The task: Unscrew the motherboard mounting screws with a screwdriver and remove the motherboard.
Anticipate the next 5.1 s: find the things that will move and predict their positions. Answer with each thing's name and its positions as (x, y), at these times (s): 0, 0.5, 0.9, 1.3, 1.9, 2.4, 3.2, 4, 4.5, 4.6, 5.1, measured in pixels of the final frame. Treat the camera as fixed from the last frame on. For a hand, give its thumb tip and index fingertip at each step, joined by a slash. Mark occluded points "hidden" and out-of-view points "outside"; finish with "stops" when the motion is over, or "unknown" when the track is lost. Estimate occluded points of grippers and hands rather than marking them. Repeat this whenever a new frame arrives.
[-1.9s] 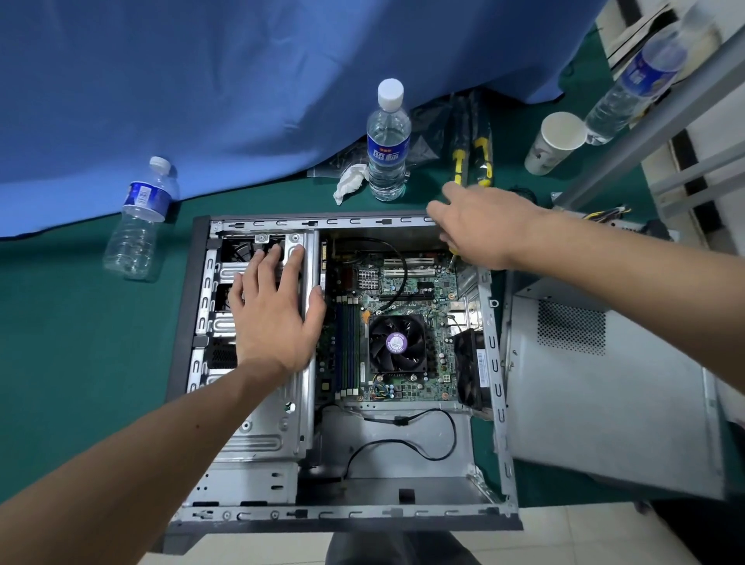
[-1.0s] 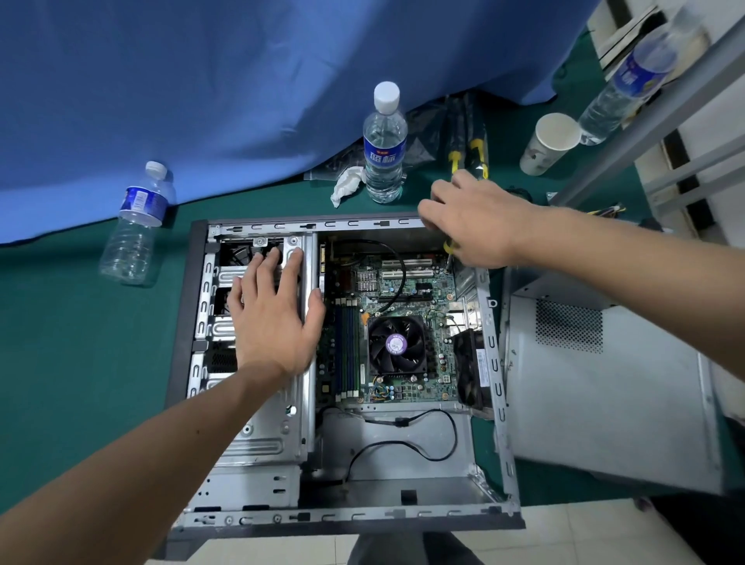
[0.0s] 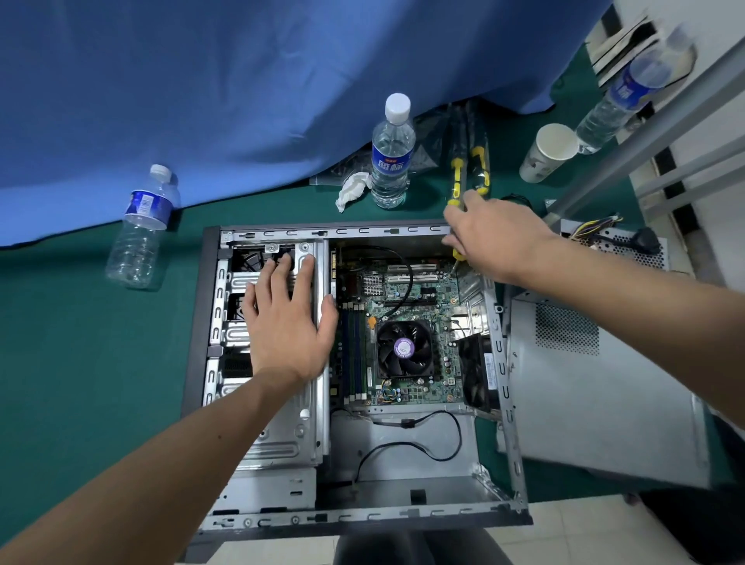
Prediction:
green and yellow screwdriver: (458, 254) (458, 254) (457, 253) (457, 251) (461, 251) (472, 252) (490, 287) (499, 313) (524, 332) (514, 332) (525, 337)
left hand: (324, 295)/(304, 261) (324, 294)/(304, 260) (324, 295)/(303, 260) (324, 295)/(303, 260) (324, 295)/(304, 261) (326, 296)/(308, 262) (385, 308)/(387, 313) (440, 324)/(447, 376) (343, 312)/(320, 263) stops
right hand: (448, 238)/(455, 221) (459, 249)/(450, 225) (457, 254)/(449, 227) (450, 254)/(450, 225) (464, 240)/(449, 224) (483, 227)/(483, 225) (539, 271)/(534, 273) (477, 332)/(478, 343) (508, 349)/(508, 354) (500, 349)/(502, 356) (511, 347)/(513, 363)

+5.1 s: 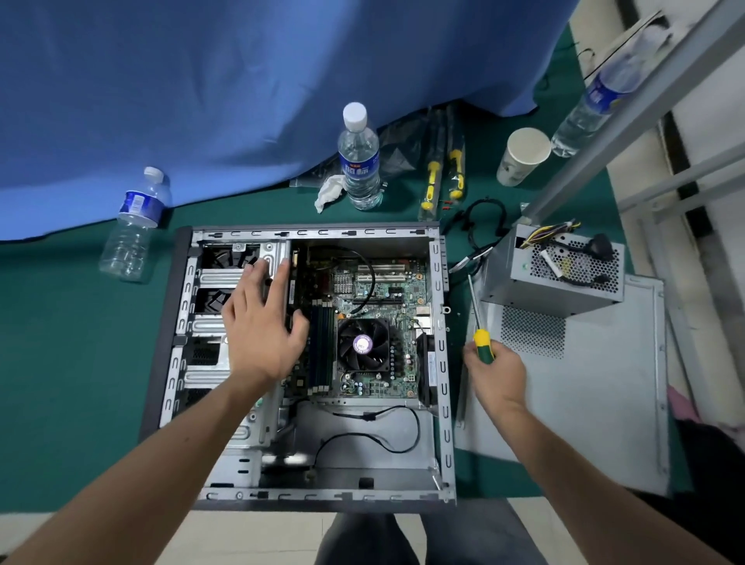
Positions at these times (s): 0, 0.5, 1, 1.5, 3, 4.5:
green and yellow screwdriver: (482, 338) (439, 250) (398, 267) (410, 277) (412, 282) hidden
left hand: (298, 310)/(280, 263) (297, 279)/(281, 242) stops
right hand: (469, 347)/(470, 362) (448, 277)/(452, 250) (372, 230)/(397, 241) (381, 243)/(404, 251) (384, 253)/(405, 260) (395, 260)/(397, 253)

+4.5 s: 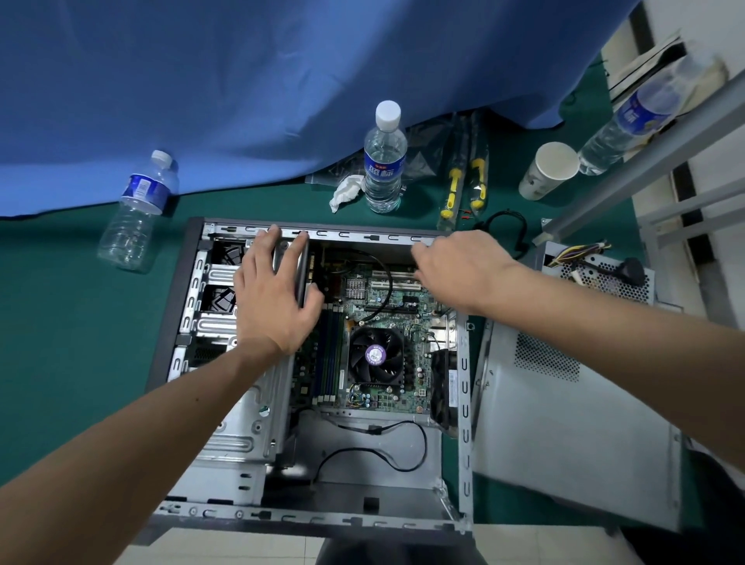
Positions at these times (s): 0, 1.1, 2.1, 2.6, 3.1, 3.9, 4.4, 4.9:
right hand: (420, 270)/(422, 263) (417, 264)/(425, 248) (439, 288)/(414, 274) (427, 285)/(426, 259) (416, 266)/(426, 255) (420, 264)/(418, 255) (433, 281)/(409, 266) (420, 275)/(426, 253)

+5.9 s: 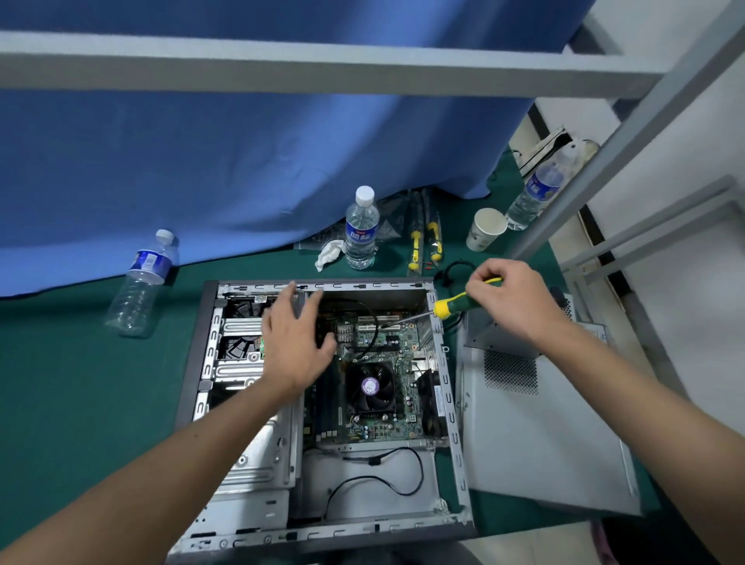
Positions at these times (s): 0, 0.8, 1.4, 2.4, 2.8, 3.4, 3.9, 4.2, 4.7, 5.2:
green and yellow screwdriver: (443, 308) (436, 344) (410, 359) (474, 381) (461, 350) (423, 397) hidden hidden hidden (426, 432)
left hand: (333, 331)/(317, 287) (355, 347)/(366, 379) (371, 358)/(392, 418) (313, 369)/(294, 328) (318, 367)/(294, 326) (315, 395)/(293, 348) stops
right hand: (468, 285)/(469, 292) (438, 379)/(430, 371) (391, 379)/(394, 392) (463, 395)/(460, 399) (467, 386)/(470, 354) (422, 371)/(436, 384) (422, 394)/(437, 409) (420, 399)/(431, 412) (408, 410)/(416, 411) (431, 417)/(409, 413)

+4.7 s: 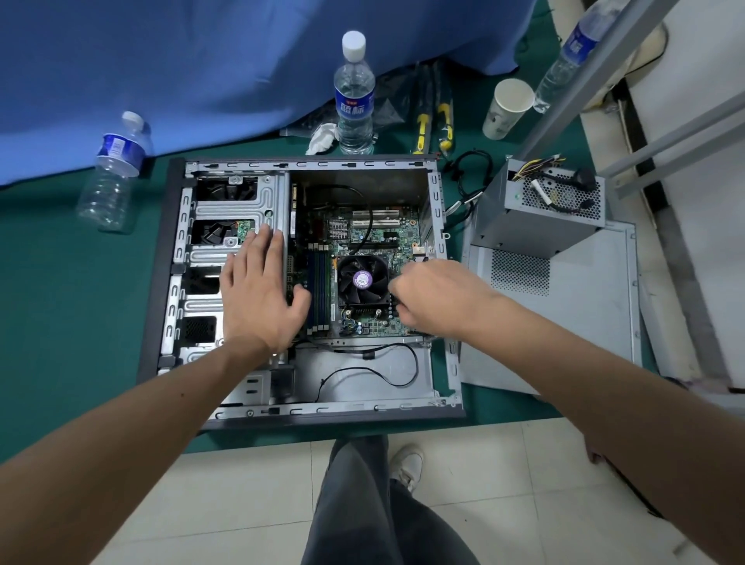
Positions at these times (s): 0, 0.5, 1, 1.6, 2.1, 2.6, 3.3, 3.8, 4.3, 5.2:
green and yellow screwdriver: hidden (417, 318) (408, 318) (400, 307) (400, 309) (405, 318) (405, 317) (406, 316) (405, 317) (405, 310)
right hand: (398, 295)/(408, 298) (423, 302)/(400, 300) (394, 310)/(395, 290) (410, 297)/(386, 292) (396, 311)/(391, 284) (385, 298)/(392, 282) (390, 301)/(406, 277) (400, 293)/(393, 281) (404, 311)/(381, 302) (383, 294)/(388, 281)

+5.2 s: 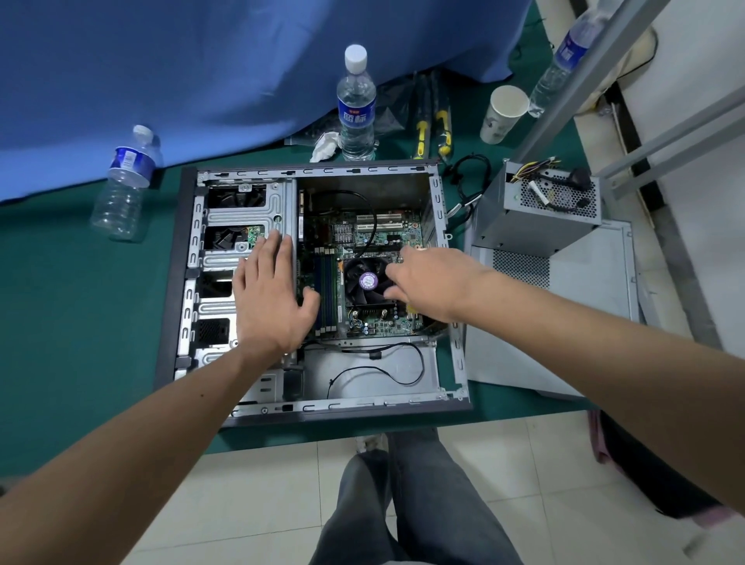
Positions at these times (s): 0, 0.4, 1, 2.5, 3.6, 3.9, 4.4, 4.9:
green and yellow screwdriver: (411, 308) (412, 307) (413, 306) (413, 304) (461, 280) (466, 272) (442, 302) (491, 281)
left hand: (308, 287)/(282, 239) (309, 287)/(283, 239) (308, 287)/(282, 239) (309, 288)/(283, 240) (380, 305)/(379, 286) (387, 303)/(386, 322) (421, 310)/(429, 343) (302, 251)/(276, 215)
right hand: (389, 293)/(394, 281) (398, 295)/(393, 286) (405, 289)/(397, 275) (415, 295)/(404, 292) (486, 261)/(491, 264) (499, 282)/(489, 279) (415, 327)/(420, 326) (473, 296)/(474, 311)

